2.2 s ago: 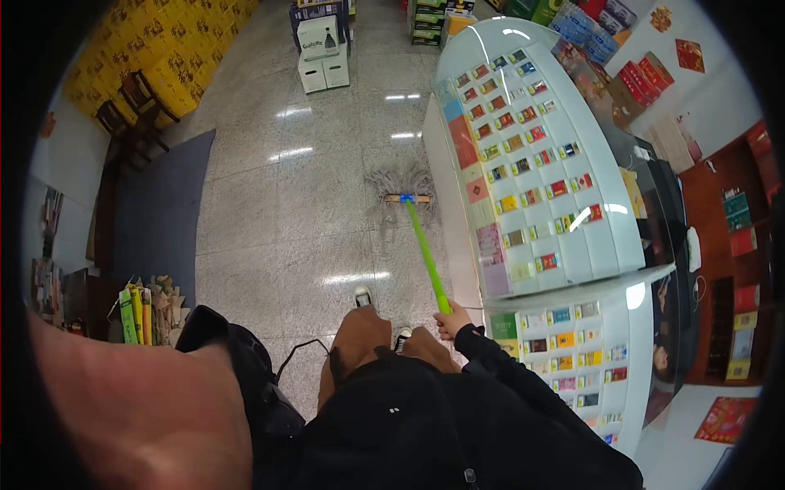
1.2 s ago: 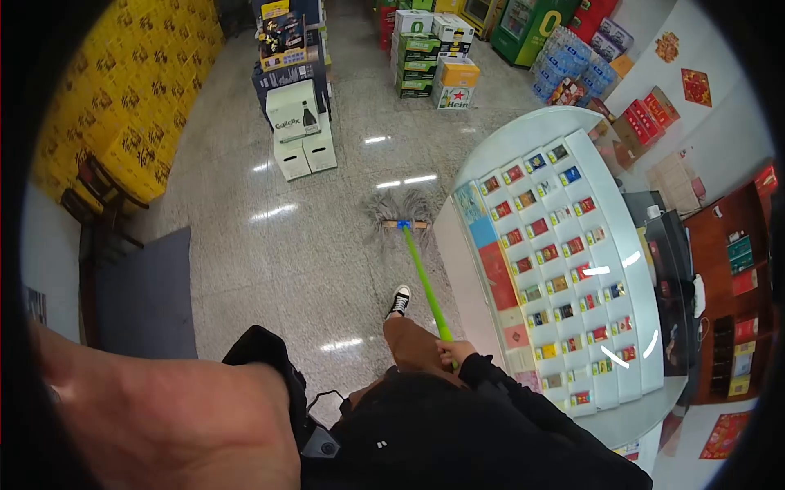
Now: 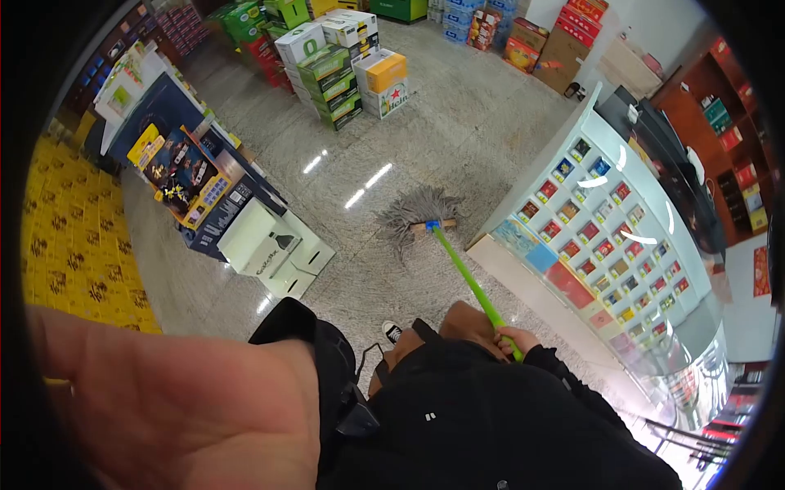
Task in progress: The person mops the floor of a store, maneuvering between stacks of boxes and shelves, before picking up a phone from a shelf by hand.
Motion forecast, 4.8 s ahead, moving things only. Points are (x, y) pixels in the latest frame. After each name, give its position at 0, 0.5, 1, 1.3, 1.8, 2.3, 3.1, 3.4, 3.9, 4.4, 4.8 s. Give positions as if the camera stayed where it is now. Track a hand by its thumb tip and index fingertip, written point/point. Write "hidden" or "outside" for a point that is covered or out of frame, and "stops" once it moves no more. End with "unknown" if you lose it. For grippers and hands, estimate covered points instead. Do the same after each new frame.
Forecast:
string mop with green handle: (455, 258) (426, 177) (448, 88) (440, 74) (427, 35) (443, 22) (460, 2) outside outside outside outside
right hand: (500, 328)/(498, 332) (434, 225)/(433, 231) (451, 122)/(449, 127) (437, 113)/(438, 117) (428, 57)/(430, 58) (444, 33)/(445, 34) (473, 6)/(474, 7) outside outside outside outside

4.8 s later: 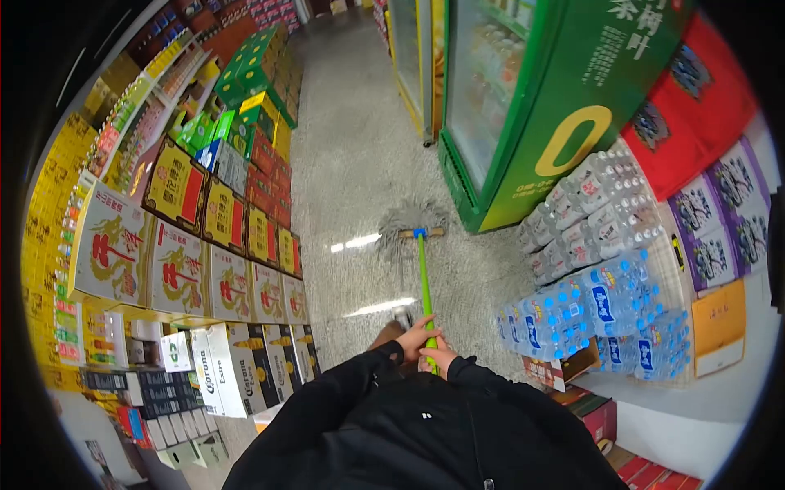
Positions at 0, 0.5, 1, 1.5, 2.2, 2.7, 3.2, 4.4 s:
string mop with green handle: (423, 267) (381, 175) (362, 127) (366, 74) (355, 44) (341, 29) (346, 15) (338, 3)
left hand: (438, 328)/(436, 317) (411, 217)/(414, 217) (385, 157)/(386, 161) (376, 98)/(377, 101) (370, 53)/(373, 55) (352, 37)/(354, 38) (345, 24)/(348, 24) (342, 6)/(342, 8)
right hand: (421, 350)/(424, 336) (395, 231)/(397, 224) (365, 165)/(367, 162) (359, 100)/(361, 99) (359, 59)/(361, 60) (339, 38)/(340, 38) (337, 24)/(337, 25) (334, 8)/(335, 11)

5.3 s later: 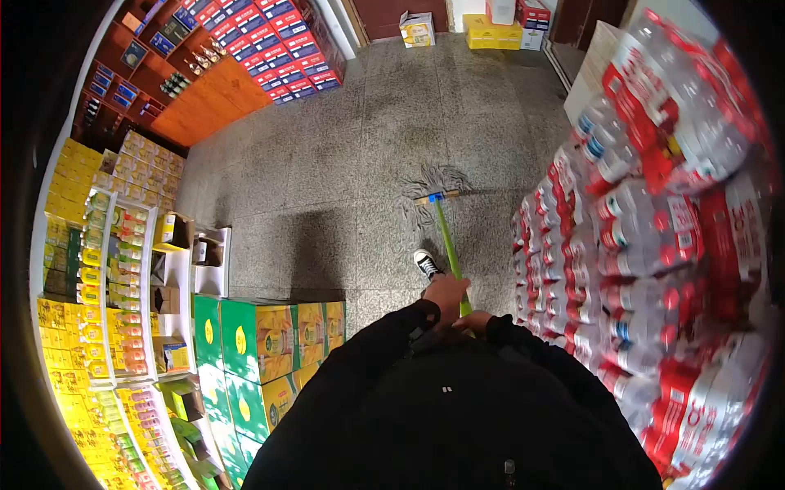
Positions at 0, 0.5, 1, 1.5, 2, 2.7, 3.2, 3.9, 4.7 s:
string mop with green handle: (446, 236) (397, 144) (341, 103) (301, 106) (265, 123) (211, 163) (190, 196) (173, 268) (157, 346)
left hand: (456, 302)/(468, 286) (428, 200)/(432, 192) (378, 127)/(380, 125) (341, 105)/(341, 102) (301, 102)/(300, 103) (240, 136)/(239, 133) (209, 161)/(206, 161) (177, 226)/(175, 228) (155, 325)/(162, 329)
right hand: (453, 323)/(454, 325) (426, 211)/(433, 214) (369, 131)/(371, 134) (351, 108)/(354, 111) (317, 100)/(326, 98) (235, 126)/(243, 124) (211, 151)/(215, 150) (183, 220)/(187, 219) (161, 317)/(159, 314)

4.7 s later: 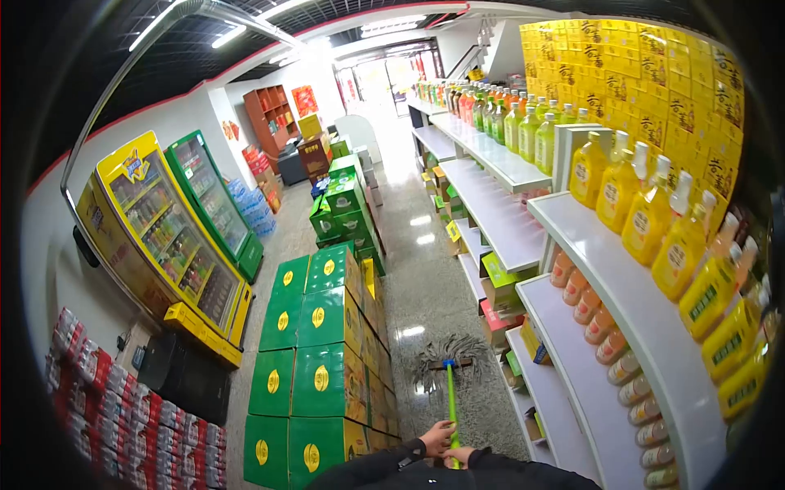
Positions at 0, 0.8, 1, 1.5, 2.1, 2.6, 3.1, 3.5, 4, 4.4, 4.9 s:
string mop with green handle: (451, 392) (403, 274) (401, 262) (411, 216) (410, 187) (393, 171) (393, 157) (393, 150) (385, 142) (383, 139) (385, 133)
left hand: (457, 430)/(454, 426) (430, 304)/(433, 300) (426, 292)/(429, 290) (408, 244)/(410, 245) (408, 217)/(410, 219) (392, 180)/(394, 180) (398, 168)/(404, 165) (397, 160)/(402, 158) (393, 150)/(395, 150) (390, 145)/(391, 145) (390, 139)/(392, 139)
right hand: (440, 454)/(445, 457) (414, 305)/(415, 308) (407, 299)/(408, 299) (409, 246)/(410, 247) (412, 205)/(414, 206) (398, 180)/(402, 183) (396, 163)/(398, 164) (394, 153)/(396, 154) (389, 143)/(390, 144) (385, 139)/(387, 141) (388, 132)/(389, 134)

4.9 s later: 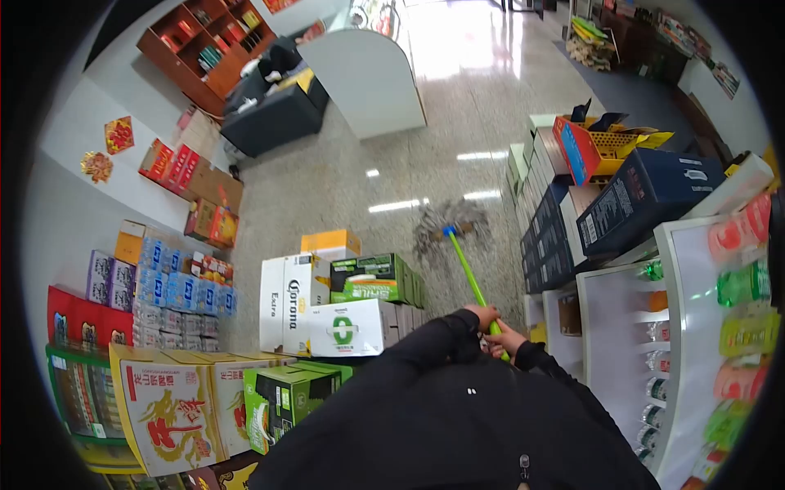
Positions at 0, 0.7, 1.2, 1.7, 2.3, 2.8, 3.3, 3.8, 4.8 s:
string mop with green handle: (465, 265) (421, 171) (400, 155) (408, 145) (379, 114) (306, 122) (282, 146) (278, 146) (222, 208)
left hand: (486, 335)/(494, 321) (474, 205)/(473, 201) (456, 163)/(459, 159) (460, 141)/(459, 140) (427, 118)/(425, 116) (354, 112)/(351, 111) (324, 124)/(324, 123) (311, 119)/(310, 124) (243, 176)/(244, 178)
right hand: (485, 339)/(487, 321) (483, 201)/(483, 193) (456, 142)/(456, 143) (470, 117)/(475, 123) (448, 93)/(447, 100) (371, 89)/(372, 95) (329, 95)/(332, 101) (299, 93)/(301, 99) (231, 154)/(234, 159)

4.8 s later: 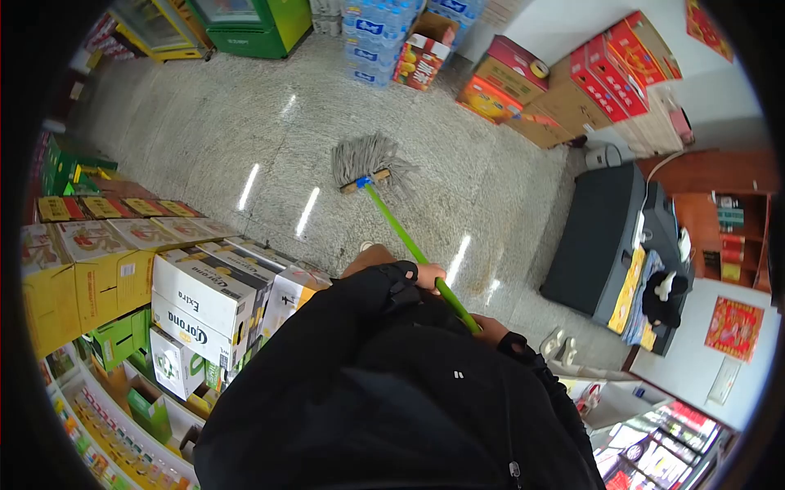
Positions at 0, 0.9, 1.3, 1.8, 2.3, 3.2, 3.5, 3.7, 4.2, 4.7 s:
string mop with green handle: (394, 222) (294, 72) (222, 70) (158, 77) (137, 73) (92, 94) (84, 92) (88, 87) (83, 87) (68, 100)
left hand: (435, 293)/(435, 288) (323, 85)/(317, 78) (178, 32)/(168, 32) unknown
right hand: (463, 334)/(463, 319) (367, 101)/(371, 101) (281, 78)/(292, 76) (194, 68)/(203, 66) (159, 74)/(163, 72) (103, 85)/(110, 82) (92, 87)/(95, 85) (95, 85)/(97, 84) (91, 82)/(94, 81) (86, 89)/(89, 86)

